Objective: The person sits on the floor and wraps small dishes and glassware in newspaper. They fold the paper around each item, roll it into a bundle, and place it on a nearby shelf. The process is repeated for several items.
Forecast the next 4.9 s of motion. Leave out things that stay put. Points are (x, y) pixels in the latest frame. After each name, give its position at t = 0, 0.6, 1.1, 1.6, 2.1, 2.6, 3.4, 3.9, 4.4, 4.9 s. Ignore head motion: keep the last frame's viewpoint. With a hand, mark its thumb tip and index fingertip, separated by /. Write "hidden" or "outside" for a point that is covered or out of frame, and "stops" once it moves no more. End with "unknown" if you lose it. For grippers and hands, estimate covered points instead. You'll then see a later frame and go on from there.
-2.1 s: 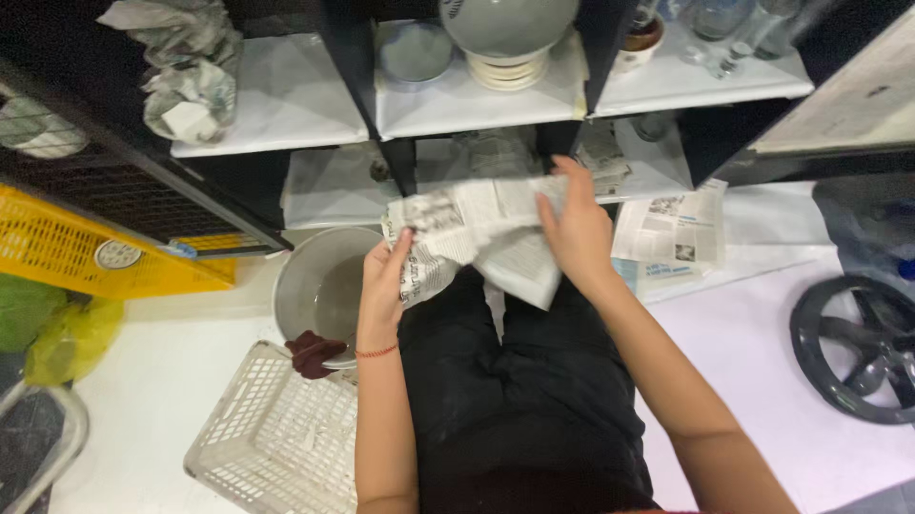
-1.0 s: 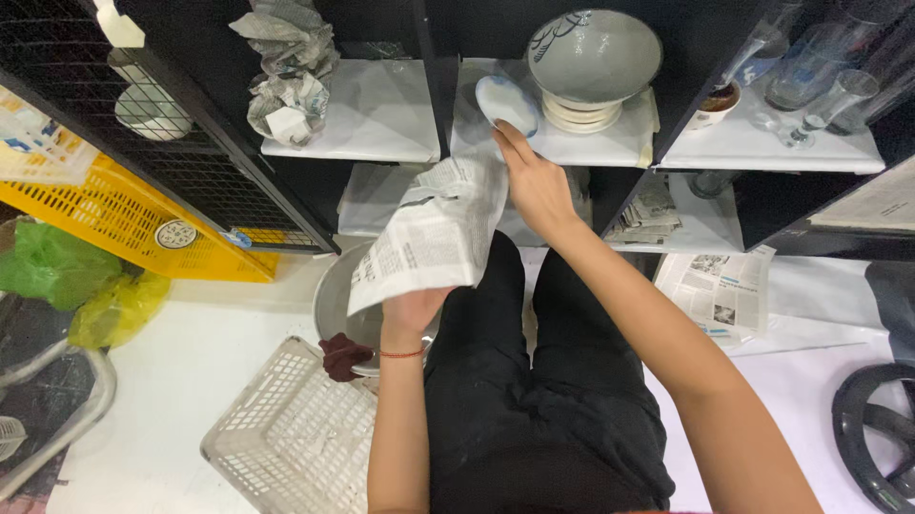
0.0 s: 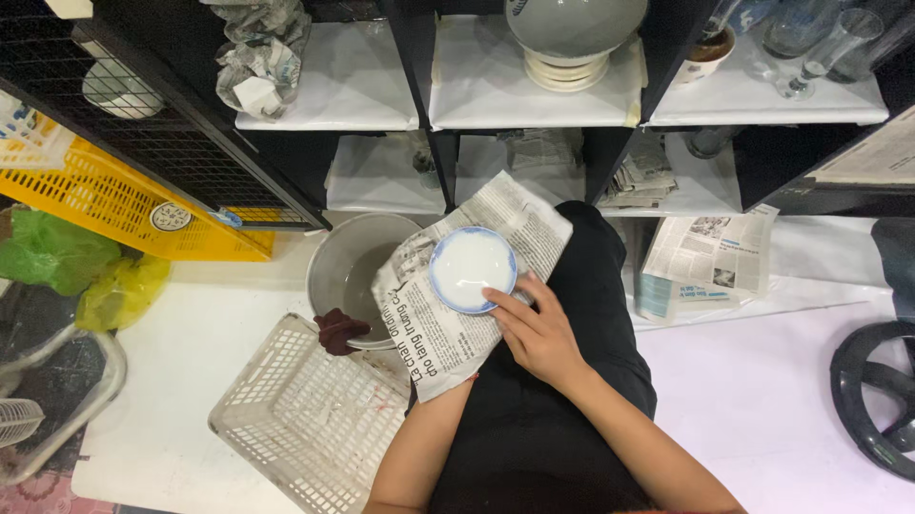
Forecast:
small white dish with blue rim: (472, 270) (471, 278) (491, 285) (501, 294) (504, 317) (530, 329) (538, 307) (533, 297) (516, 272) (360, 139)
newspaper sheet with black headline: (460, 293) (460, 290) (477, 292) (487, 305) (496, 325) (525, 346) (526, 316) (530, 296) (514, 271) (364, 142)
left hand: (425, 276)/(452, 243) (433, 276)/(465, 243) (457, 273)/(496, 244) (468, 279)/(504, 247) (493, 291)/(504, 254) (508, 312)/(541, 301) (531, 288)/(533, 267) (524, 293)/(523, 267) (504, 268)/(502, 252) (356, 138)/(354, 122)
right hand: (501, 324)/(494, 311) (546, 273)/(540, 251) (513, 299)/(516, 276) (510, 301)/(574, 262) (523, 319)/(521, 272) (549, 319)/(535, 292) (540, 326)/(571, 258) (530, 336)/(539, 324) (519, 265)/(550, 231) (385, 156)/(387, 141)

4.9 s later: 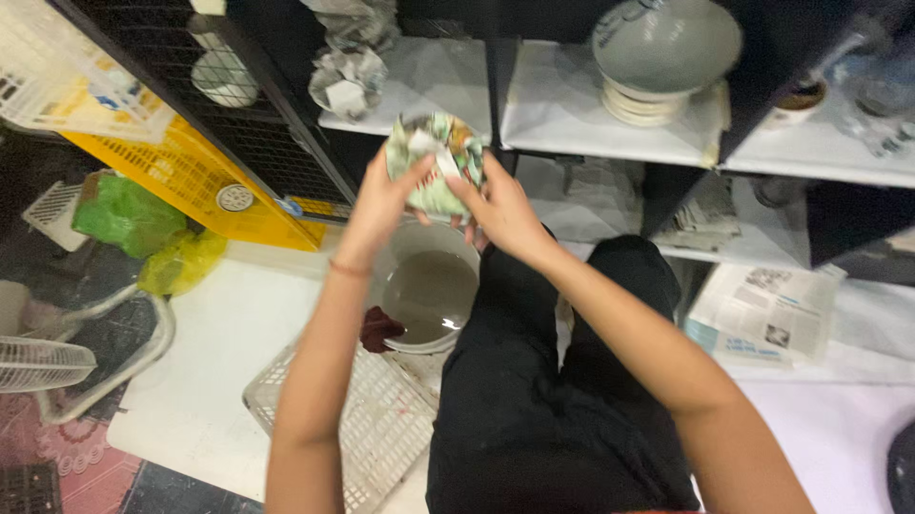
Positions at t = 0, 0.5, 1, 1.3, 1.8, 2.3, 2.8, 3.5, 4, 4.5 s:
small white dish with blue rim: (435, 166) outside hidden hidden hidden hidden hidden hidden hidden hidden
newspaper sheet with black headline: (435, 166) (390, 1) (375, 17) (372, 6) (361, 11) stops
newspaper sheet with colorful photos: hidden hidden hidden hidden hidden hidden hidden (687, 239) (760, 277) (782, 290)
left hand: (428, 162)/(428, 146) (361, 56)/(349, 17) outside (364, 22)/outside (367, 21)/outside (426, 96)/(408, 58) (584, 243)/(578, 217) (656, 254)/(669, 251) (763, 327)/(748, 258) (708, 311)/(736, 314)
right hand: (454, 183)/(457, 168) outside (390, 19)/(392, 28) (381, 21)/(391, 27) (380, 49)/(406, 8) (449, 191)/(453, 147) (597, 233)/(596, 227) (706, 232)/(716, 226) (760, 305)/(753, 304) (822, 364)/(818, 374)

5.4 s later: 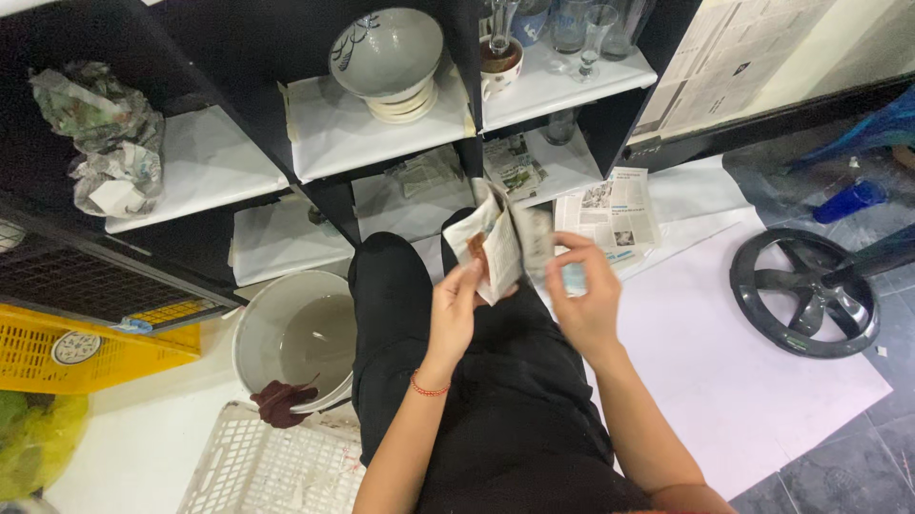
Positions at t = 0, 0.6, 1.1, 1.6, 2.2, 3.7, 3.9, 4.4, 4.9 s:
newspaper sheet with colorful photos: (497, 243) (517, 246) (465, 247) (432, 268) (432, 247) (445, 288) (464, 270) (482, 251) (492, 253)
left hand: (474, 267)/(497, 266) (420, 278)/(409, 244) (442, 296)/(439, 270) (447, 311)/(461, 263) (453, 303)/(455, 248) (418, 317)/(415, 274) (435, 286)/(417, 261) (459, 246)/(401, 200) (500, 222)/(481, 234)
right hand: (552, 267)/(560, 264) (596, 250)/(605, 248) (571, 271)/(572, 237) (480, 300)/(473, 288) (482, 317)/(468, 305) (497, 300)/(480, 278) (510, 270)/(500, 245) (530, 262)/(540, 218) (540, 195)/(538, 185)

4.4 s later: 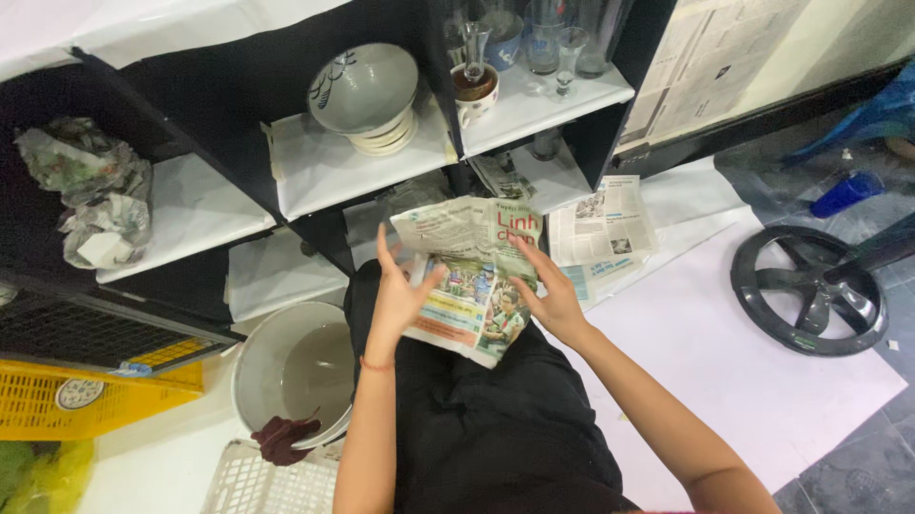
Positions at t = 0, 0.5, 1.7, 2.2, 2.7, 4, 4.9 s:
newspaper sheet with colorful photos: (465, 274) (476, 274) (430, 246) (341, 258) (309, 293) (515, 153) (342, 232)
small clear stemmed glass: (568, 60) (568, 60) (451, 148) (299, 142) (268, 110) stops
small clear stemmed glass: (473, 51) (473, 51) (473, 51) (473, 51) (473, 51) (524, 28) (300, 154)
left hand: (442, 272)/(381, 230) (481, 244)/(463, 257) (438, 232)/(437, 240) (347, 251)/(349, 254) (362, 248)/(346, 238) (532, 156)/(525, 145) (365, 222)/(333, 191)
right hand: (513, 282)/(518, 239) (519, 214)/(518, 204) (445, 168)/(454, 146) (315, 152)/(318, 136) (335, 213)/(334, 171) (509, 46)/(523, 37) (314, 170)/(322, 150)

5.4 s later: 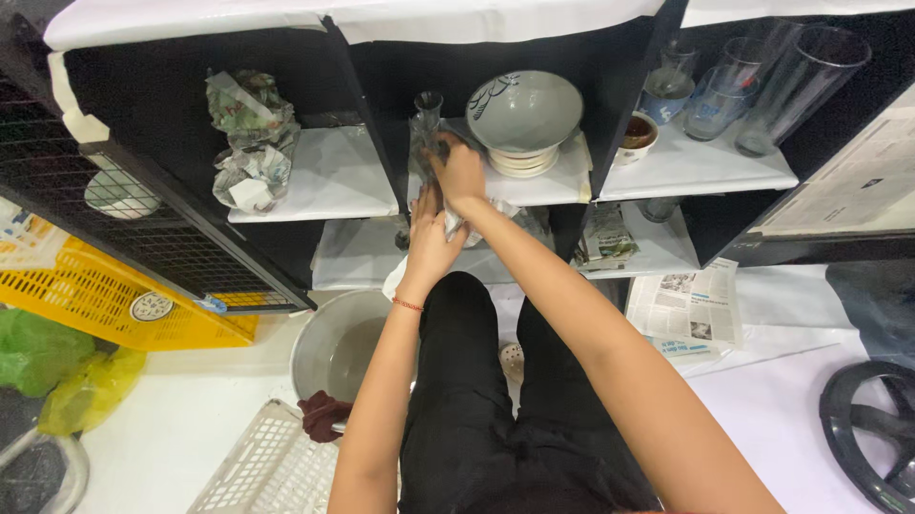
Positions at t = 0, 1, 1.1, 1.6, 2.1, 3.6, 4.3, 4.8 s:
newspaper sheet with colorful photos: (436, 240) (647, 215) (656, 208) (656, 213) (649, 217) (475, 255) (448, 242) (442, 240)
small clear stemmed glass: (433, 154) (428, 125) stops
small clear stemmed glass: hidden hidden hidden hidden (659, 61) (454, 155) (449, 141) (450, 120)
left hand: (469, 225)/(456, 197) (651, 222)/(645, 201) (661, 206)/(656, 181) (659, 210)/(646, 185) (653, 217)/(640, 190) (492, 237)/(477, 214) (480, 225)/(471, 208) (477, 221)/(472, 197)
right hand: (426, 153)/(436, 138) (696, 145)/(703, 130) (693, 115)/(708, 87) (647, 66)/(663, 31) (647, 49)/(647, 46) (456, 146)/(453, 137) (460, 144)/(452, 134) (456, 127)/(456, 117)

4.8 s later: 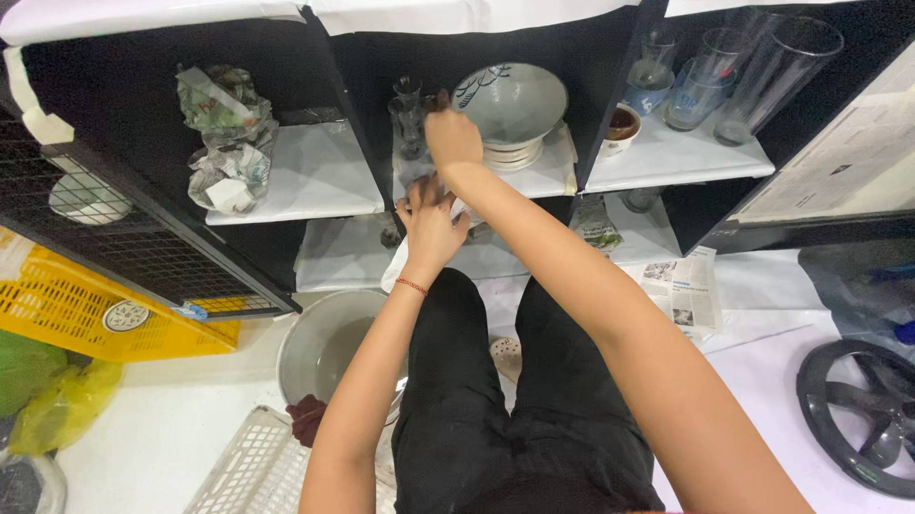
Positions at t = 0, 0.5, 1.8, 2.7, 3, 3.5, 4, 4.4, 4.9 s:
newspaper sheet with colorful photos: (429, 240) (421, 246) (639, 228) (648, 231) (655, 231) (655, 215) (615, 222) (498, 252) (458, 239)
small clear stemmed glass: hidden hidden hidden hidden hidden (695, 70) (670, 160) (477, 182) (415, 147)
left hand: (464, 219)/(458, 195) (488, 235)/(489, 200) (656, 177)/(650, 158) (660, 178)/(653, 157) (659, 179)/(650, 158) (664, 177)/(657, 158) (607, 214)/(593, 207) (497, 249)/(494, 221) (454, 219)/(432, 179)
right hand: (439, 124)/(439, 114) (448, 181)/(433, 144) (663, 24)/(657, 5) (644, 26)/(648, 10) (661, 30)/(665, 20) (705, 32)/(717, 19) (694, 172)/(712, 168) (481, 179)/(485, 170) (416, 147)/(414, 131)

